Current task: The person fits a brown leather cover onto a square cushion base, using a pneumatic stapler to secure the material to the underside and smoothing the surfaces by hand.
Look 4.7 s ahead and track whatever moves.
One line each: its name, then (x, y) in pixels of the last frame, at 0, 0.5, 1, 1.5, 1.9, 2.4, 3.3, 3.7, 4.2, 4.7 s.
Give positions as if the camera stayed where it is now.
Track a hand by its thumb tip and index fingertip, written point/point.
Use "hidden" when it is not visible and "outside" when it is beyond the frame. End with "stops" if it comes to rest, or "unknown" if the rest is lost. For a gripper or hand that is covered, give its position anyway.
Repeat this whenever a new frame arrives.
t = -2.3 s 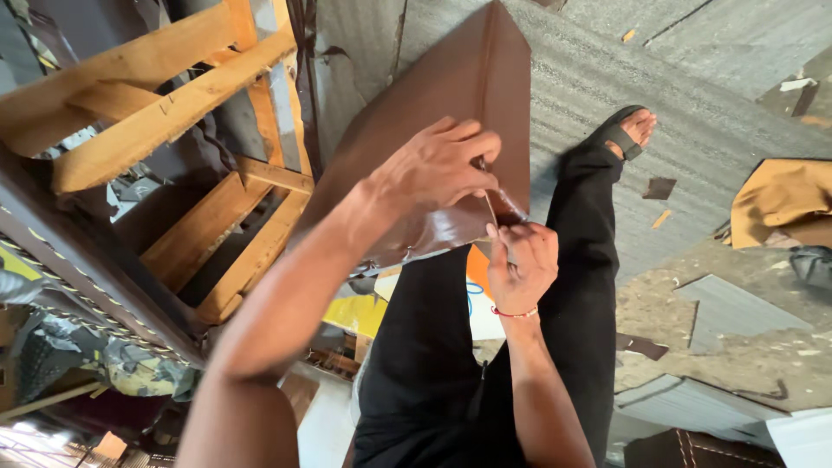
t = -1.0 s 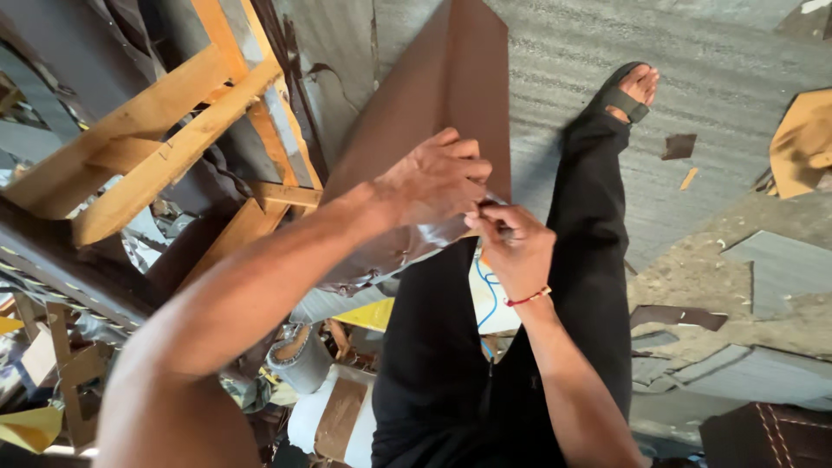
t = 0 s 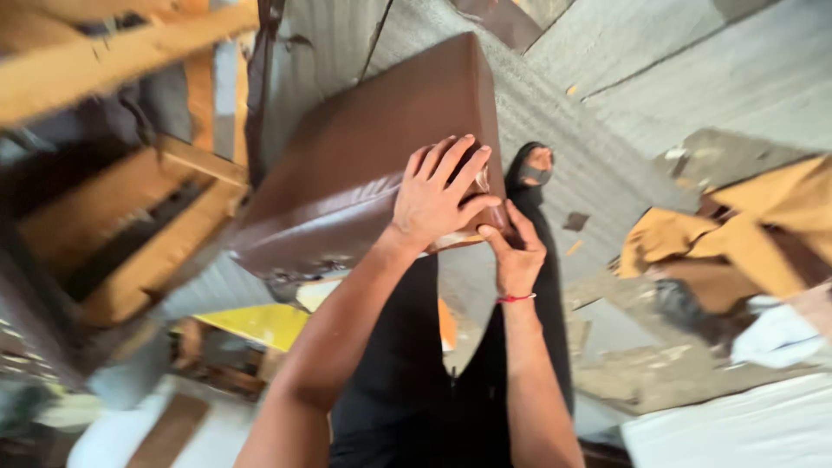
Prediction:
brown leather square cushion: (377, 162) (355, 165) (364, 183) (348, 178) (354, 170) (355, 172) (338, 185) (345, 187) (339, 197) (340, 198)
teal pneumatic stapler: hidden (363, 250) (397, 236) (455, 302) (481, 263) (484, 267) (466, 262) (456, 266) stops
left hand: (497, 199)/(483, 142) (466, 284)/(457, 265) (412, 233)/(393, 224) (488, 321)/(483, 300) (517, 281)/(492, 269) (515, 293)/(493, 289) (506, 274)/(481, 258) (497, 270)/(497, 267) (505, 268)/(499, 266) (500, 263)/(492, 255)
right hand: (480, 227)/(504, 200) (521, 165)/(531, 149) (553, 171)/(562, 166) (531, 180)/(538, 158) (505, 206)/(516, 175) (499, 212)/(512, 181) (500, 208)/(522, 174) (505, 212)/(489, 201) (507, 215)/(495, 207) (544, 267)/(537, 254)

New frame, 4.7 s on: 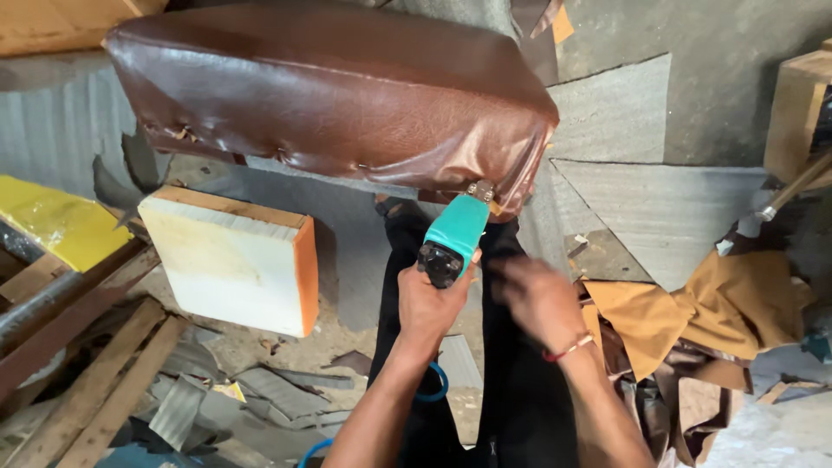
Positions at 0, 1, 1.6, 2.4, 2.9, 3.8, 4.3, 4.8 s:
brown leather square cushion: (338, 101) (345, 96) (356, 93) (379, 98) (371, 99) (328, 99) (328, 82) (327, 86)
teal pneumatic stapler: (454, 238) (344, 227) (396, 235) (394, 253) (404, 252) (401, 248) (378, 241) (408, 226)
left hand: (477, 259)/(468, 248) (392, 245)/(378, 222) (426, 266)/(412, 244) (432, 280)/(419, 266) (443, 277)/(428, 261) (418, 273)/(401, 257) (395, 258)/(378, 246) (421, 247)/(402, 229)
right hand: (495, 282)/(494, 267) (472, 204)/(473, 208) (466, 200)/(480, 215) (457, 210)/(481, 196) (456, 217)/(478, 203) (474, 207)/(524, 188) (423, 183)/(416, 152) (436, 201)/(427, 181)

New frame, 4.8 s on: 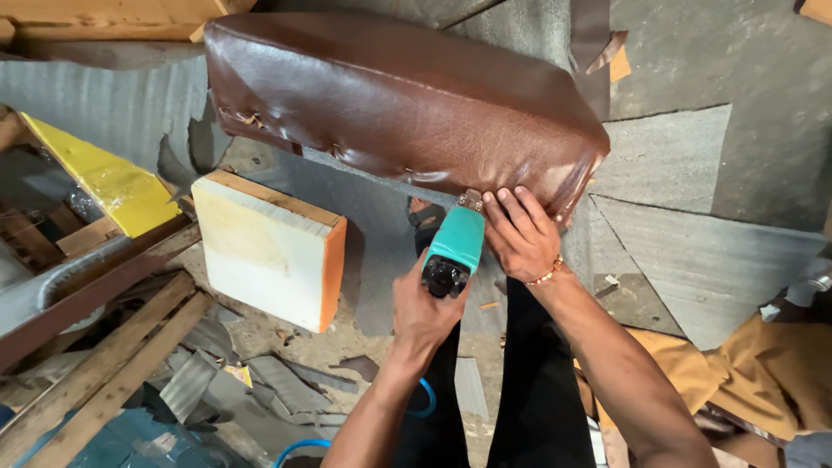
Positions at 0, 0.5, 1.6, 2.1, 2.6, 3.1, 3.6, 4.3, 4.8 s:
brown leather square cushion: (406, 109) (409, 121) (400, 171) (409, 181) (410, 172) (462, 163) (463, 165) (438, 169) (448, 164)
teal pneumatic stapler: (454, 247) (445, 252) (382, 300) stops
left hand: (469, 270)/(453, 250) (468, 277)/(453, 264) (342, 243)/(365, 217) (341, 263)/(362, 238) (325, 249)/(357, 226) (414, 247)/(424, 240) (421, 288)/(427, 274) (388, 245)/(380, 229) (410, 246)/(397, 238)
right hand: (487, 229)/(483, 208) (485, 243)/(482, 228) (511, 258)/(520, 229) (529, 224)/(518, 227) (559, 196)/(537, 214) (565, 192)/(546, 181) (471, 184)/(456, 158) (459, 193)/(435, 170) (471, 193)/(441, 176)

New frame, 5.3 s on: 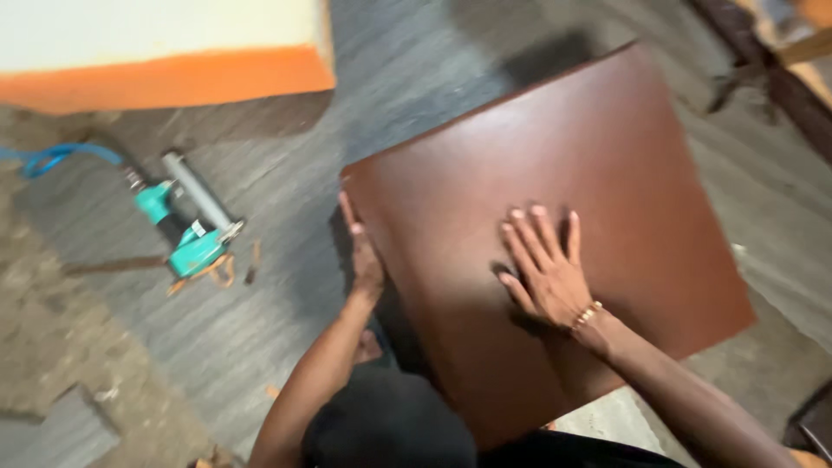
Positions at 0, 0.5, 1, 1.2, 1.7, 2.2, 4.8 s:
brown leather square cushion: (546, 247) (538, 247) (535, 238) (527, 245) (530, 230) outside hidden
left hand: (356, 221)/(341, 189) (488, 203)/(490, 147) (486, 203)/(490, 146) (467, 177)/(466, 121) (461, 147)/(407, 127) (728, 323)/(731, 247) (255, 254)/(224, 217)
right hand: (501, 272)/(515, 218) (580, 233)/(614, 182) (568, 230)/(593, 187) (604, 282)/(631, 248) (600, 363)/(608, 348) outside unknown

